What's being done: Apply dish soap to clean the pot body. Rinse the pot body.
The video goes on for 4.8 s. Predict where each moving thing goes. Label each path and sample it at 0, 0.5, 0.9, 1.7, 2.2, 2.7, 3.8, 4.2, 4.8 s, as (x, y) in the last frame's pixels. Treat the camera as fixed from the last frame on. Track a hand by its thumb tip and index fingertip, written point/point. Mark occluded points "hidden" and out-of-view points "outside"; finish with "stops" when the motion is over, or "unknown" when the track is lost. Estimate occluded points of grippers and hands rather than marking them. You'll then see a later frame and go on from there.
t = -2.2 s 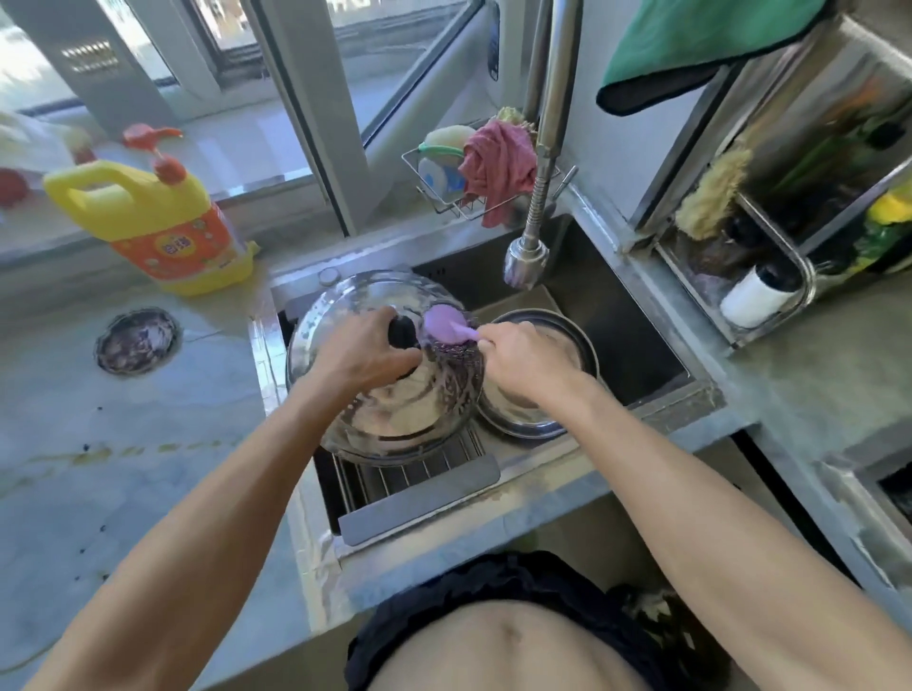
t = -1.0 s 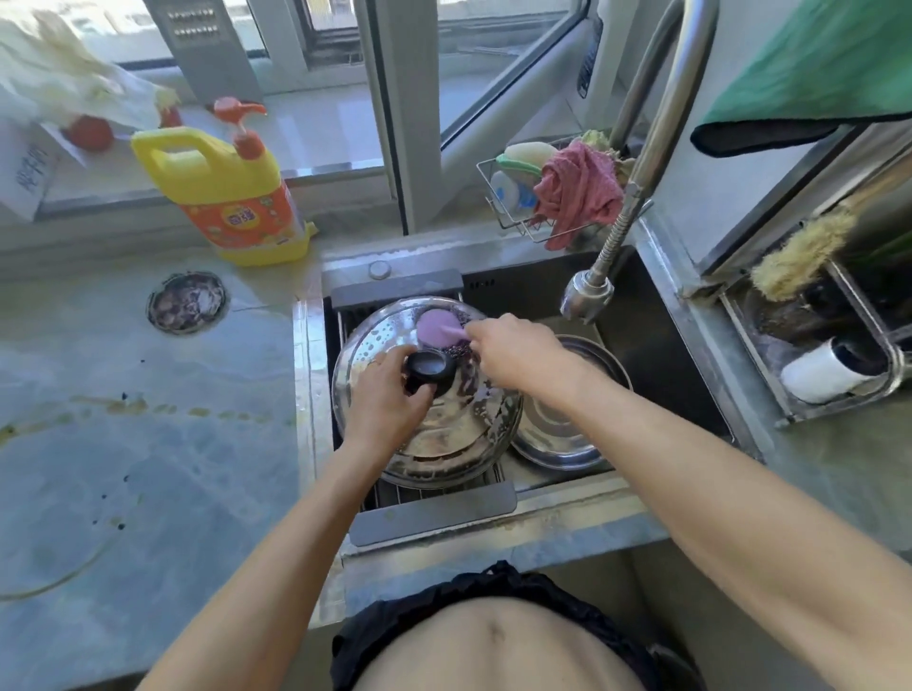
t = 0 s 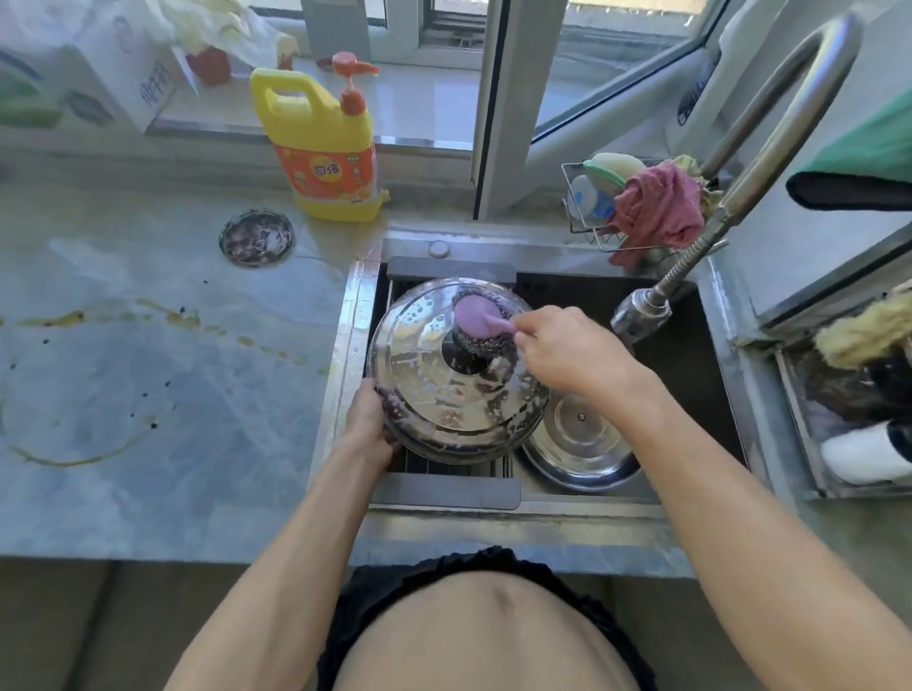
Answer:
steel pot lid with black knob: (459, 370) (483, 370) (472, 360) (474, 345) (501, 354) (578, 391) (683, 385) (676, 397) (668, 388)
purple-handled steel wool scrubber: (489, 322) (544, 321) (521, 325) (499, 328) (483, 358) (567, 352) (775, 381) (786, 388) (786, 395)
left hand: (385, 382)/(410, 385) (399, 335)/(422, 355) (390, 329)/(412, 346) (400, 309)/(421, 340) (425, 332)/(450, 362) (517, 347)/(532, 386) (666, 331)/(636, 383) (661, 342)/(640, 391) (676, 409)/(642, 414)
right hand: (523, 330)/(520, 344) (575, 338)/(566, 342) (559, 351)/(544, 346) (541, 348)/(524, 327) (516, 387)/(511, 370) (591, 384)/(587, 368) (781, 418)/(778, 419) (773, 423)/(771, 413) (713, 422)/(698, 406)

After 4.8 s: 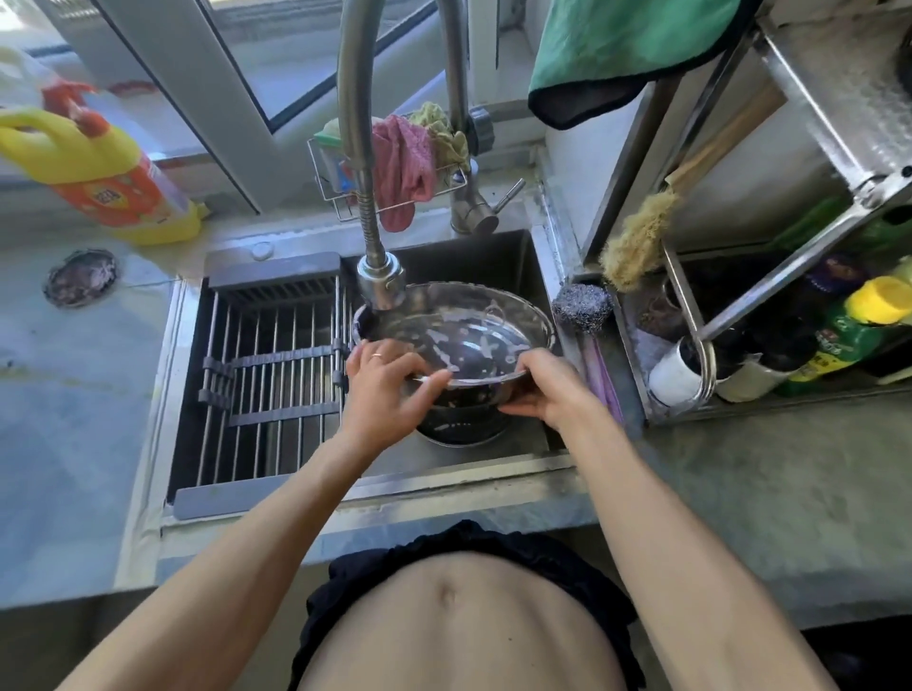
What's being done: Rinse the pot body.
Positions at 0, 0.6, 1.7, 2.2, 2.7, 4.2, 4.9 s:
steel pot lid with black knob: (455, 349) (417, 320) (418, 318) (455, 320) (443, 338) (443, 344) (441, 352)
left hand: (443, 370)/(429, 381) (366, 353)/(357, 309) (352, 366)/(351, 329) (400, 386)/(376, 360) (402, 330)/(412, 337) (398, 409)/(398, 412) (381, 365)/(393, 367)
right hand: (516, 373)/(505, 360) (486, 324)/(505, 307) (488, 367)/(488, 353) (534, 352)/(541, 322) (525, 371)/(519, 359) (507, 372)/(504, 368) (487, 344)/(498, 349)

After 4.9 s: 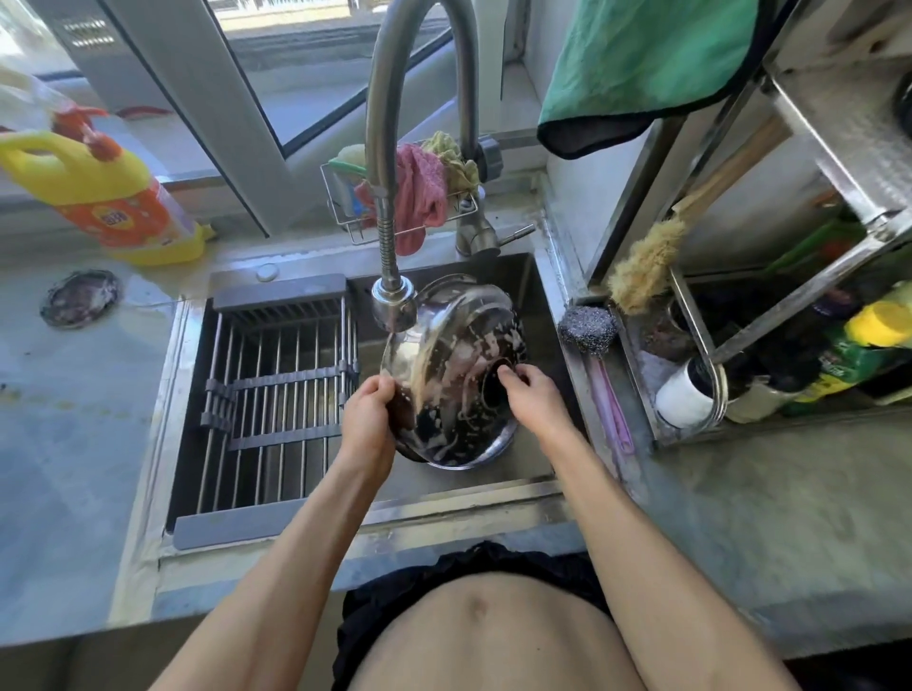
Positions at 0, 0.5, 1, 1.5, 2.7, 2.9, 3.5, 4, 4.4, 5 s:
steel pot lid with black knob: (453, 372) (419, 393) (418, 376) (422, 383) (418, 372) (433, 366) (445, 387) (440, 390) (441, 388) (439, 375)
left hand: (393, 385)/(406, 387) (341, 413)/(368, 401) (337, 387)/(373, 386) (347, 357)/(369, 372) (340, 390)/(364, 393) (352, 368)/(365, 377) (365, 396)/(382, 397) (367, 414)/(384, 407) (380, 390)/(397, 394) (386, 338)/(403, 355)
right hand: (499, 364)/(508, 369) (431, 361)/(440, 350) (452, 349)/(468, 368) (457, 390)/(465, 359) (444, 355)/(458, 349) (458, 363)/(471, 335) (448, 372)/(456, 341) (453, 365)/(463, 339) (490, 363)/(497, 380) (495, 365)/(502, 368)

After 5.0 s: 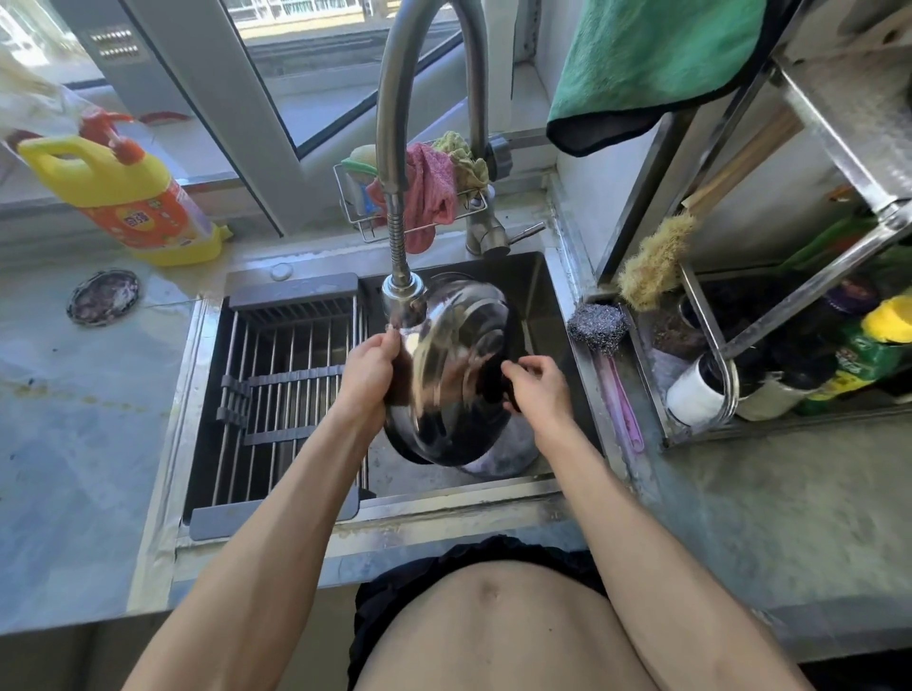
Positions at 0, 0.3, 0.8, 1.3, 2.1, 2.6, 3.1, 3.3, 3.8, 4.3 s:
steel pot lid with black knob: (449, 370) (452, 392) (448, 394) (444, 366) (445, 368) (457, 388) (454, 360) (460, 369) (506, 392) (460, 365)
left hand: (396, 334)/(414, 350) (400, 377)/(411, 386) (408, 366)/(411, 380) (384, 344)/(399, 357) (376, 348)/(402, 358) (380, 364)/(417, 377) (399, 337)/(406, 348) (411, 343)/(418, 369) (471, 374)/(459, 393) (431, 428)/(424, 427)
right hand: (504, 362)/(511, 365) (517, 368)/(504, 389) (504, 375)/(502, 387) (505, 355)/(497, 377) (490, 376)/(503, 358) (509, 380)/(505, 393) (495, 383)/(502, 367) (515, 351)/(524, 361) (559, 362)/(557, 377) (527, 440)/(515, 424)

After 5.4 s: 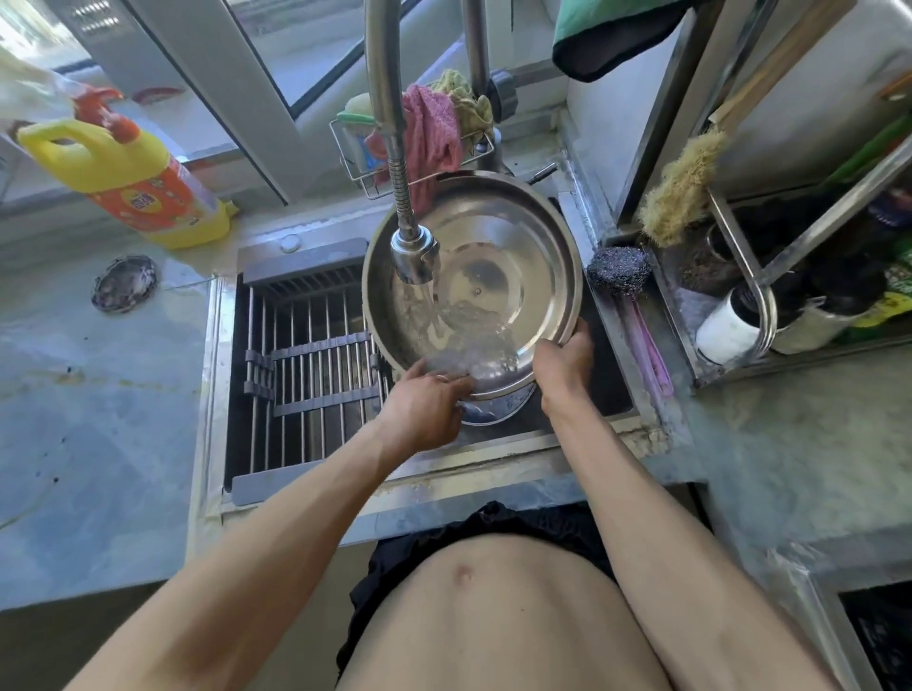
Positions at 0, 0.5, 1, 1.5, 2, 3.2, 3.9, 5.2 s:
steel pot lid with black knob: (472, 285) (485, 275) (470, 275) (443, 309) (433, 295) (441, 339) (467, 340) (468, 345)
left hand: (457, 401)/(475, 376) (472, 387)/(494, 366) (456, 368)/(457, 341) (416, 381)/(403, 354) (373, 348)/(372, 324) (382, 371)/(380, 342) (398, 369)/(411, 373) (389, 321)/(399, 328)
right hand: (536, 347)/(550, 313) (535, 358)/(542, 336) (518, 364)/(518, 338) (498, 369)/(484, 327) (522, 382)/(503, 373) (518, 409)/(519, 419) (551, 331)/(545, 319) (556, 360)/(545, 357)

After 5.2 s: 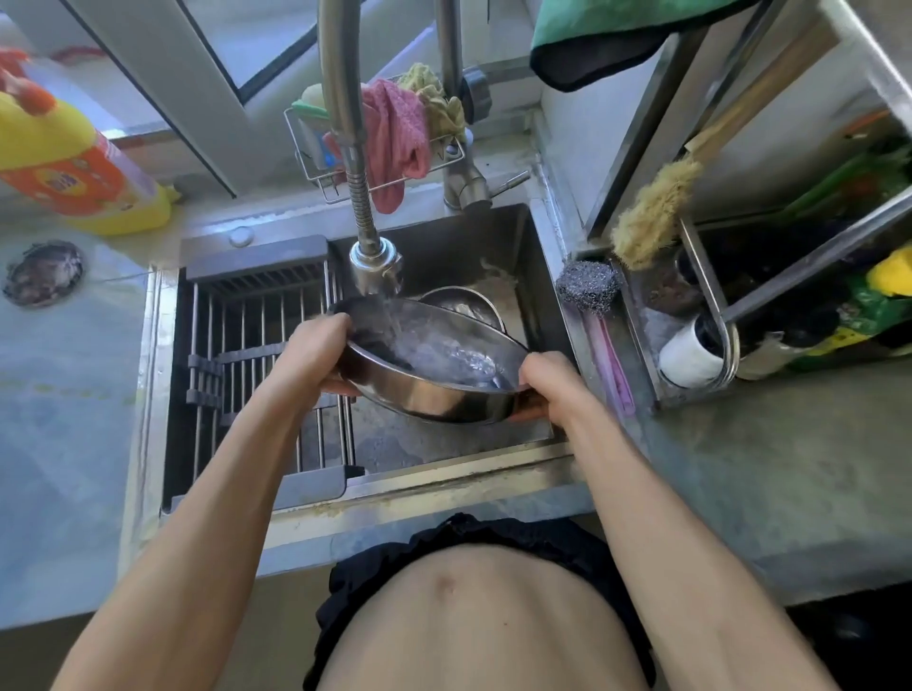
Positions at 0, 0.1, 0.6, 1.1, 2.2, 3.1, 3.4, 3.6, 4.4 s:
steel pot lid with black knob: (433, 360) (432, 355) (433, 347) (441, 303) (420, 305) (431, 314) (448, 324) (453, 345) (424, 371)
left hand: (348, 334)/(360, 341) (350, 321)/(360, 329) (340, 351)/(357, 335) (387, 390)/(401, 375) (348, 360)/(335, 321) (350, 360)/(348, 288) (396, 415)/(393, 373) (391, 415)/(399, 397) (344, 327)/(347, 347)
right hand: (522, 378)/(512, 374) (528, 374)/(511, 369) (517, 379)/(511, 359) (524, 295)/(526, 245) (505, 347)/(525, 328) (517, 365)/(514, 344) (536, 314)/(546, 280) (538, 310)/(539, 319) (517, 373)/(506, 376)

